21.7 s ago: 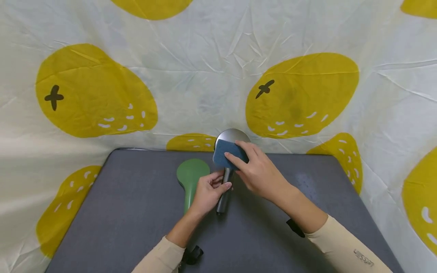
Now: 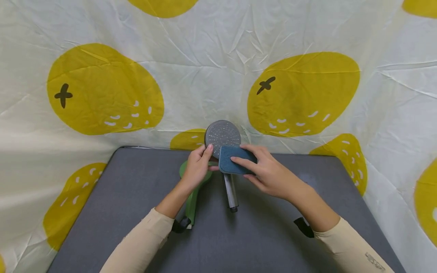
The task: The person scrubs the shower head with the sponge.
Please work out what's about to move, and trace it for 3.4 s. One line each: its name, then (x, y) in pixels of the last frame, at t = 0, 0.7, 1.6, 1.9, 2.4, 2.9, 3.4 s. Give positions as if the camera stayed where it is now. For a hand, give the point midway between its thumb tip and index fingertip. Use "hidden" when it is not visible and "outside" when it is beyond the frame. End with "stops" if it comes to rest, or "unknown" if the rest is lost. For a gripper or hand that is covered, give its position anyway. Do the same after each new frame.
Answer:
blue sponge: (236, 160) (233, 200) (229, 171) (228, 204) (233, 174) (228, 167) (239, 167)
left hand: (218, 151) (216, 144) (219, 146) (216, 143) stops
right hand: (243, 170) (240, 207) (236, 179) (237, 207) (238, 185) (232, 178) (243, 176)

